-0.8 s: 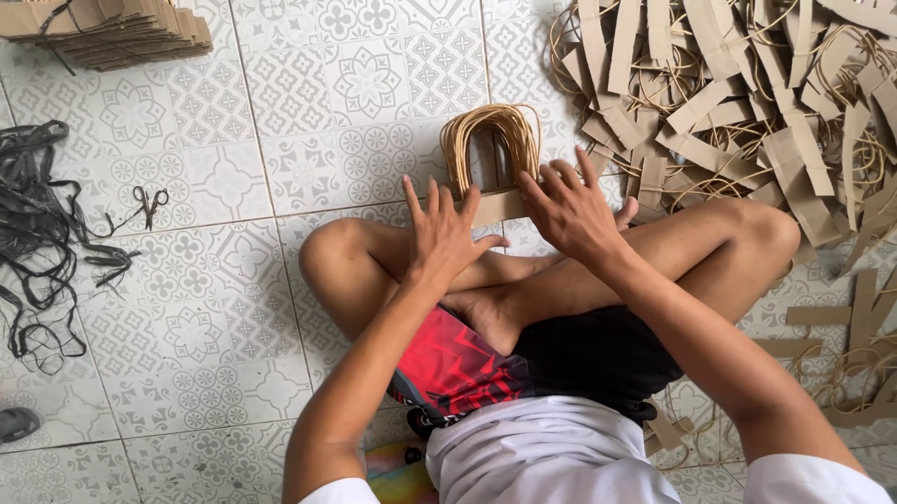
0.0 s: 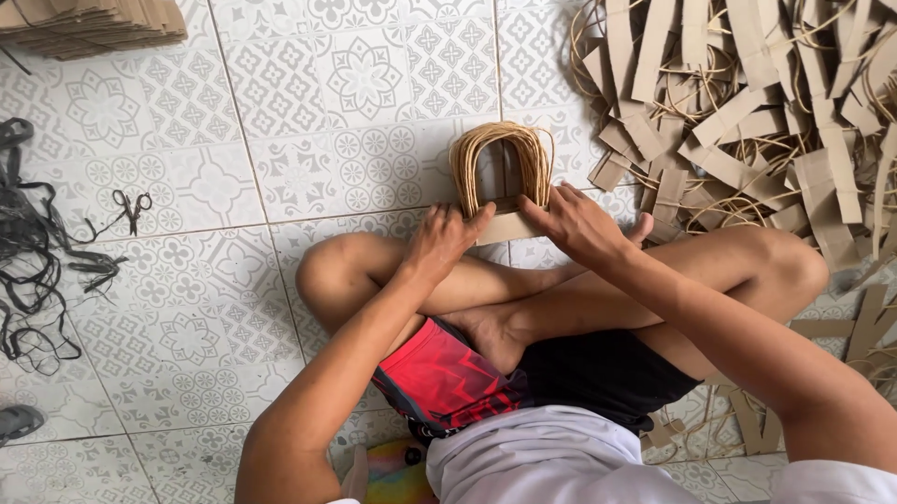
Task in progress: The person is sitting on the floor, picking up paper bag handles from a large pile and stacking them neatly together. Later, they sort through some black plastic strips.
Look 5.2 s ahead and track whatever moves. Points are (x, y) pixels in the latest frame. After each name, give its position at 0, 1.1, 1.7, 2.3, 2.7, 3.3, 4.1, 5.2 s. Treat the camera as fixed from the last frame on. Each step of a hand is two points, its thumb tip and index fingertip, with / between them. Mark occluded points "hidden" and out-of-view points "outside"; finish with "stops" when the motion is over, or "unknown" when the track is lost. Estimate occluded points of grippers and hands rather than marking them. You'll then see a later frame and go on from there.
stack of brown paper bag handles: (502, 189) (508, 175) (508, 171) (523, 171) (538, 179) (492, 118) (367, 153) (367, 153)
tangle of black plastic strips: (28, 238) (28, 238) (28, 238) (28, 238) (28, 238) (28, 238) (28, 238) (4, 328)
left hand: (464, 220)/(495, 197) (505, 208)/(495, 188) (505, 206)/(495, 186) (552, 285)/(533, 273) (540, 218)/(506, 212) (469, 132)/(458, 114) (203, 242)/(201, 223) (147, 285)/(107, 292)
right hand: (551, 210)/(520, 194) (517, 205)/(583, 148) (518, 212)/(581, 148) (512, 153)/(485, 76) (530, 144)/(501, 101) (530, 98)/(532, 98) unknown

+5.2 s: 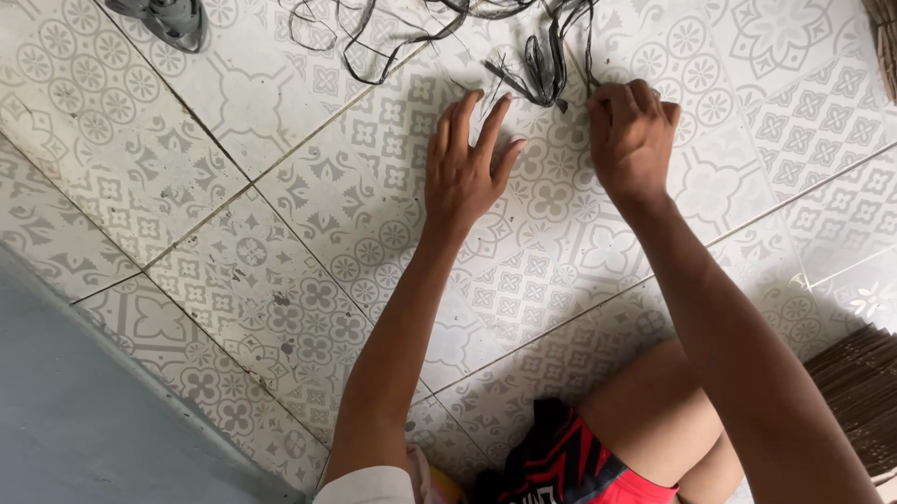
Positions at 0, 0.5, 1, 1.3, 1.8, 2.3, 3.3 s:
tangle of black plastic strips: (491, 21) (540, 54) (540, 73) (541, 69) (540, 73) (500, 66) (471, 246)
small metal scissors: (633, 125) (633, 125) (633, 125) (633, 125) (627, 191) (627, 270) (519, 367)
left hand: (525, 141)/(507, 98) (524, 175)/(538, 165) (495, 154)/(504, 142) (502, 152)/(509, 139) (504, 150)/(505, 138) (483, 193)/(492, 193) (412, 348)/(424, 337)
right hand: (593, 101)/(593, 109) (540, 217)/(536, 219) (554, 245)/(545, 237) (626, 138)/(601, 134) (641, 185)/(638, 181) (625, 303)/(622, 276) (494, 388)/(497, 371)

